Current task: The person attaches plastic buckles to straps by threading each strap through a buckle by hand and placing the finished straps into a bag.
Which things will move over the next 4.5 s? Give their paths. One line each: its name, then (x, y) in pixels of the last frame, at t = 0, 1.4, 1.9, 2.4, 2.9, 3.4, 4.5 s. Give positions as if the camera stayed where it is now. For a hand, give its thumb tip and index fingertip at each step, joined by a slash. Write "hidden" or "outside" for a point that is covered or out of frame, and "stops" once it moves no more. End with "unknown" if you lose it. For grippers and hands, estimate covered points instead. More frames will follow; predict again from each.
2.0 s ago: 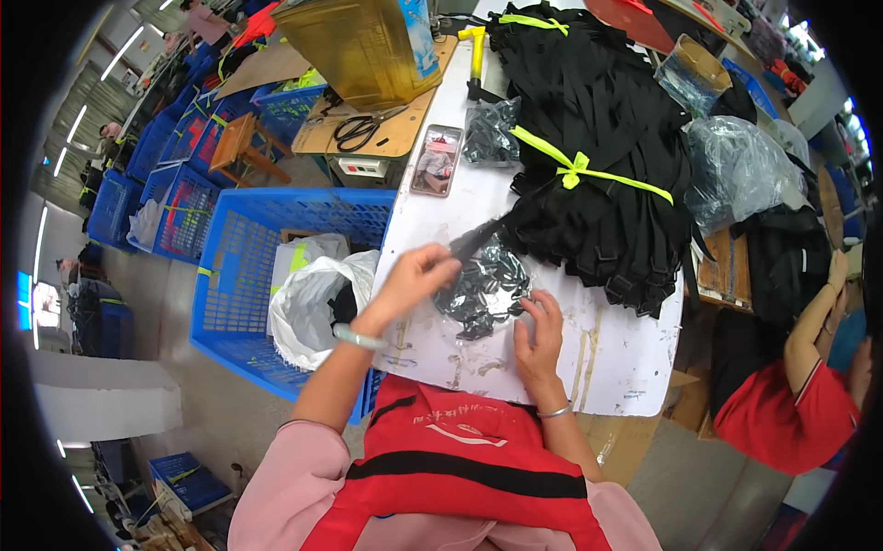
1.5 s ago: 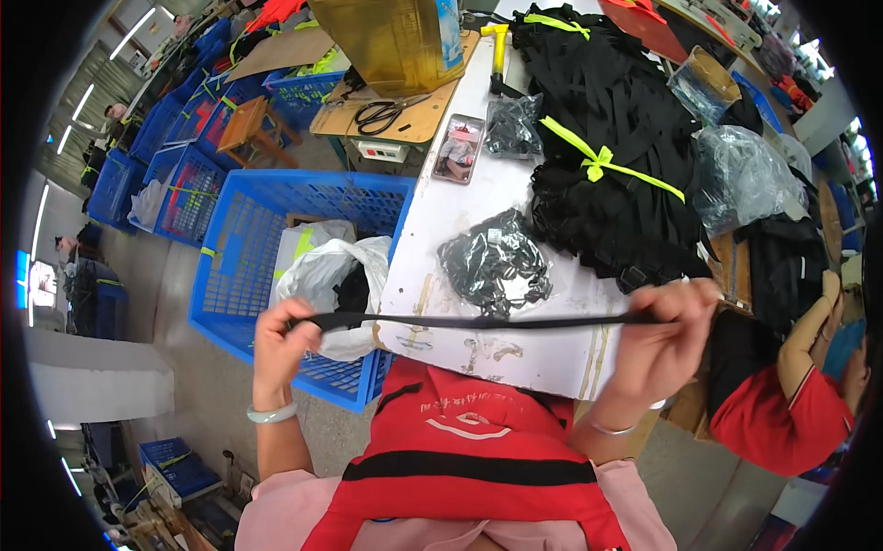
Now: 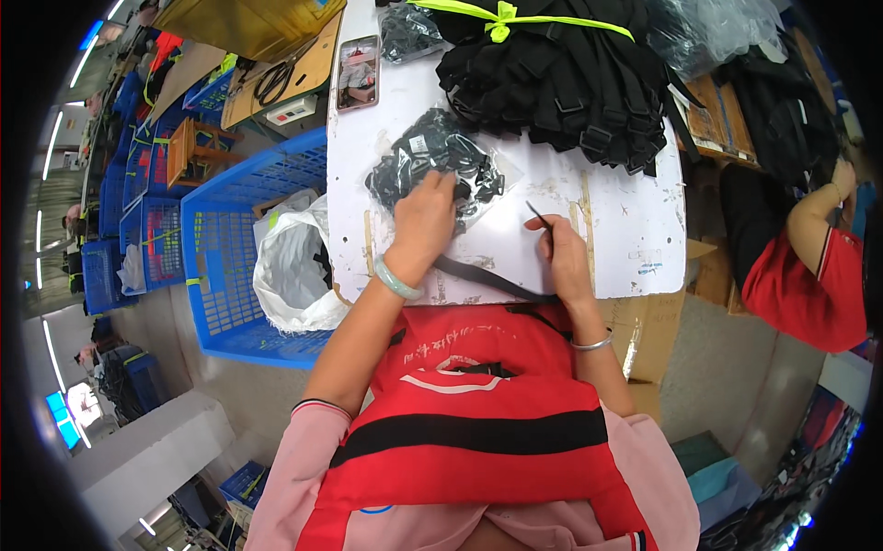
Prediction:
black webbing strap: (502, 285) (509, 298) (476, 292) (477, 291) (483, 309) stops
small black plastic buckle: hidden (480, 165) (446, 156) (429, 184) (454, 196) (448, 208) (464, 253)
left hand: (451, 202)/(455, 181) (469, 183)/(472, 171) (447, 163)/(450, 157) (427, 190)/(426, 186) (440, 193)/(446, 193) (436, 210)/(435, 197) (456, 254)/(456, 246)
right hand: (566, 219)/(536, 229) (561, 212)/(534, 228) (466, 179)/(471, 174) (471, 198)/(478, 187) (477, 194)/(480, 196) (478, 213)/(475, 226) (475, 252)/(482, 252)

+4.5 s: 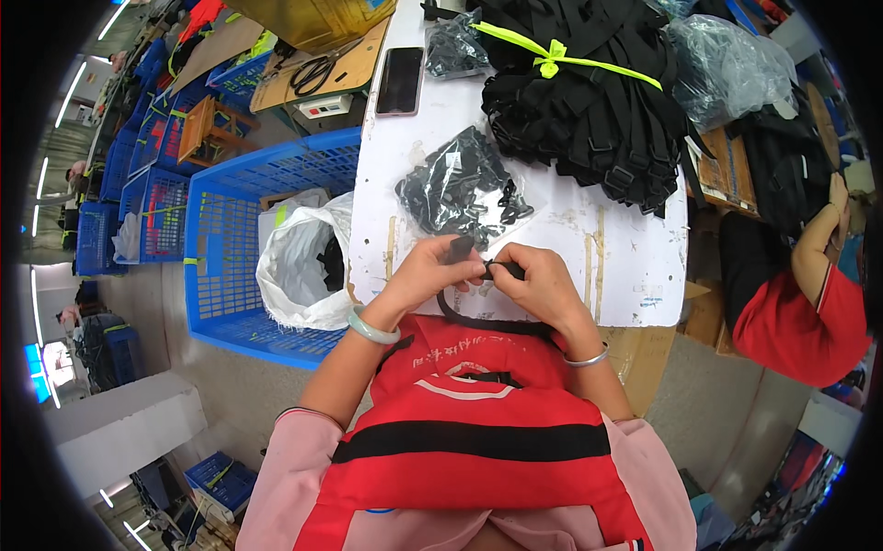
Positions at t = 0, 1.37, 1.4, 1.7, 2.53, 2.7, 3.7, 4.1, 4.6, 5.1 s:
black webbing strap: (494, 325) (498, 322) (498, 322) (499, 316) (527, 318) (491, 293) (361, 236) (327, 264) stops
small black plastic buckle: (488, 269) (492, 275) (493, 276) hidden hidden hidden (362, 230) hidden hidden hidden
black webbing strap: hidden hidden hidden hidden hidden hidden hidden hidden (581, 113) (519, 206)
left hand: (481, 269)/(481, 261) (479, 256)/(492, 233) (483, 264)/(492, 233) (493, 282)/(486, 244) (490, 290)/(485, 259) (487, 304)/(486, 274) (196, 274)/(206, 265) (296, 261)/(296, 265) (370, 249)/(370, 245) (484, 257)/(492, 252)
right hand: (500, 269)/(504, 270) (486, 258)/(485, 267) (489, 257)/(485, 267) (504, 253)/(487, 246) (513, 263)/(524, 271) (503, 276)/(509, 279) (513, 218)/(520, 187) (573, 136)/(586, 101) (580, 119)/(583, 109) (528, 261)/(511, 250)

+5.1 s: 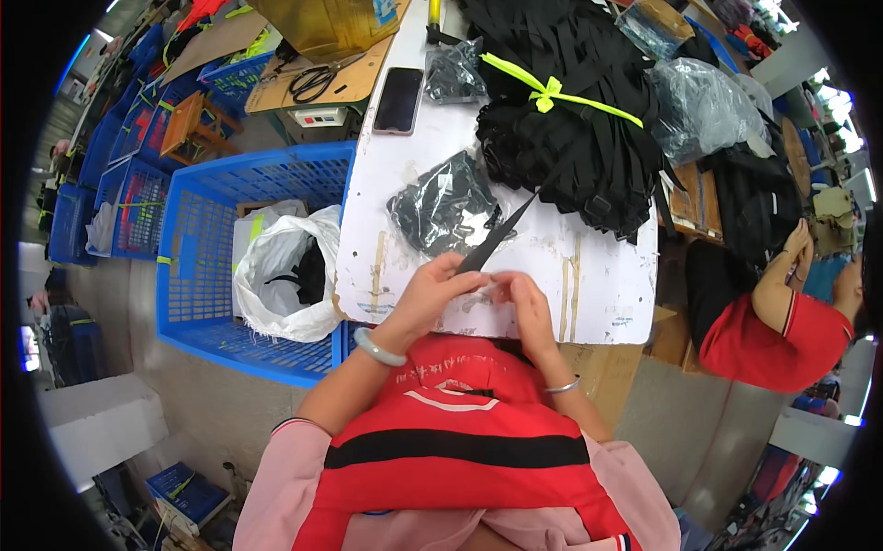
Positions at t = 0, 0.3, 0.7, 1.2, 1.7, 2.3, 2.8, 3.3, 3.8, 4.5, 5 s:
black webbing strap: (508, 227) (495, 282) (466, 310) (487, 326) (487, 327) (481, 329) (478, 339) (471, 335) (478, 335) (486, 333) (472, 333)
small black plastic buckle: hidden hidden hidden hidden (487, 219) (482, 219) (472, 242) (461, 249) (467, 253) (480, 269) (473, 270)
left hand: (473, 274)/(480, 269) (408, 321)/(410, 318) (368, 236)/(372, 241) (460, 243)/(469, 222) (477, 239)/(488, 222) (476, 221)/(471, 222) (463, 240)/(467, 240) (453, 249)/(454, 238) (460, 257)/(463, 246) (470, 269)/(473, 258) (470, 262)/(474, 269)
right hand: (513, 279)/(496, 269) (608, 232)/(582, 231) (603, 252)/(570, 254) (526, 271)/(524, 272) (525, 266)/(522, 268) (525, 261)/(521, 266) (513, 256)/(505, 255) (495, 264)/(492, 251) (491, 270)/(494, 267) (493, 282)/(496, 288) (485, 277)/(492, 262)

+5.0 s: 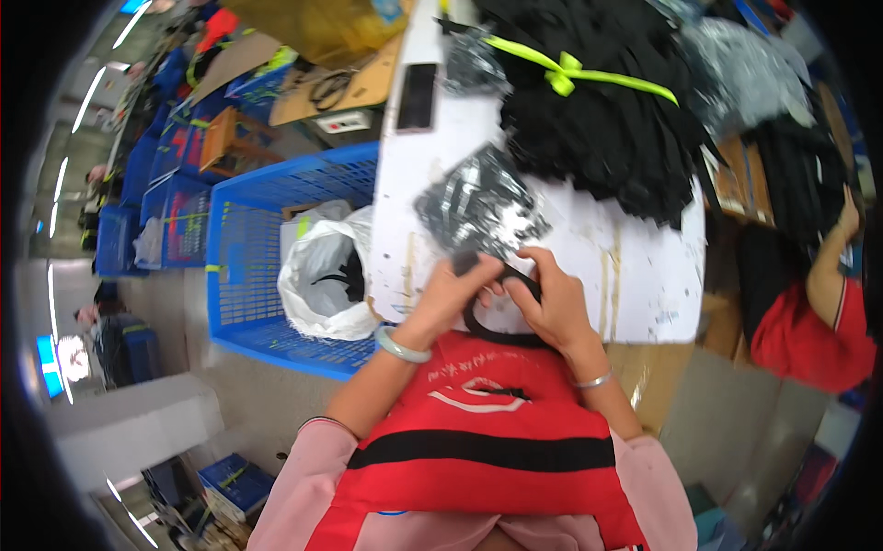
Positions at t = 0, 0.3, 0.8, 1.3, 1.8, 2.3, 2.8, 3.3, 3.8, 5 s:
black webbing strap: (502, 337) (517, 322) (534, 298) (504, 293) (562, 320) (539, 322) (502, 301) (496, 301) (504, 334) (339, 276)
small black plastic buckle: (502, 273) (489, 238) hidden hidden hidden (526, 304) hidden hidden hidden hidden
left hand: (499, 265)/(504, 270) (493, 240)/(496, 248) (504, 262)/(518, 247) (505, 301)/(498, 264) (508, 315)/(505, 278) (495, 328)/(494, 298) (505, 324)/(502, 291) (499, 332)/(503, 290) (516, 337)/(507, 322) (370, 394)/(374, 390)
right hand: (514, 280)/(523, 263) (527, 281)/(532, 282) (518, 256)/(513, 269) (551, 258)/(536, 262) (560, 268)/(561, 278) (532, 289)/(529, 306) (521, 301)/(524, 302) (518, 304)/(517, 308) (528, 306)/(518, 305) (611, 409)/(608, 410)

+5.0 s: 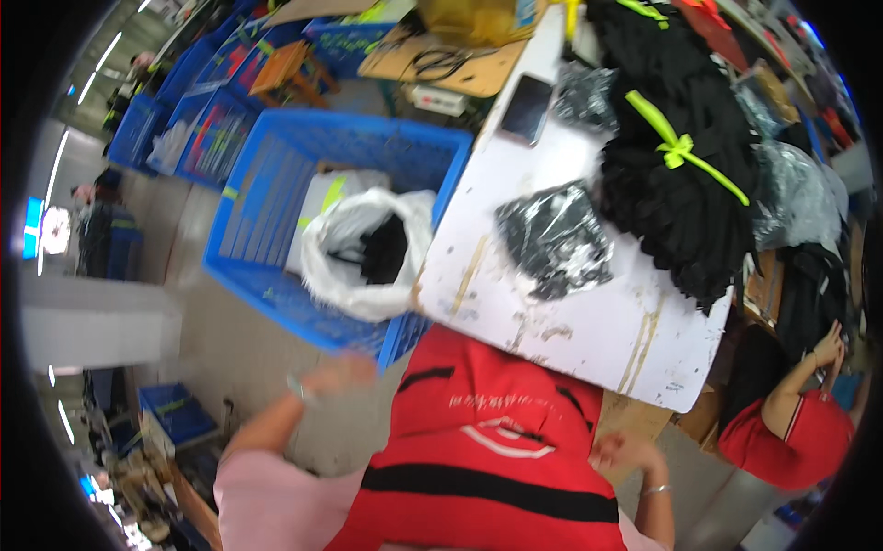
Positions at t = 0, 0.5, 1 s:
left hand: (364, 382)/(368, 379) (392, 404)/(401, 397) (406, 371)/(416, 358)
right hand: (598, 455)/(592, 456) (570, 488)/(566, 481) (723, 415)/(727, 384)

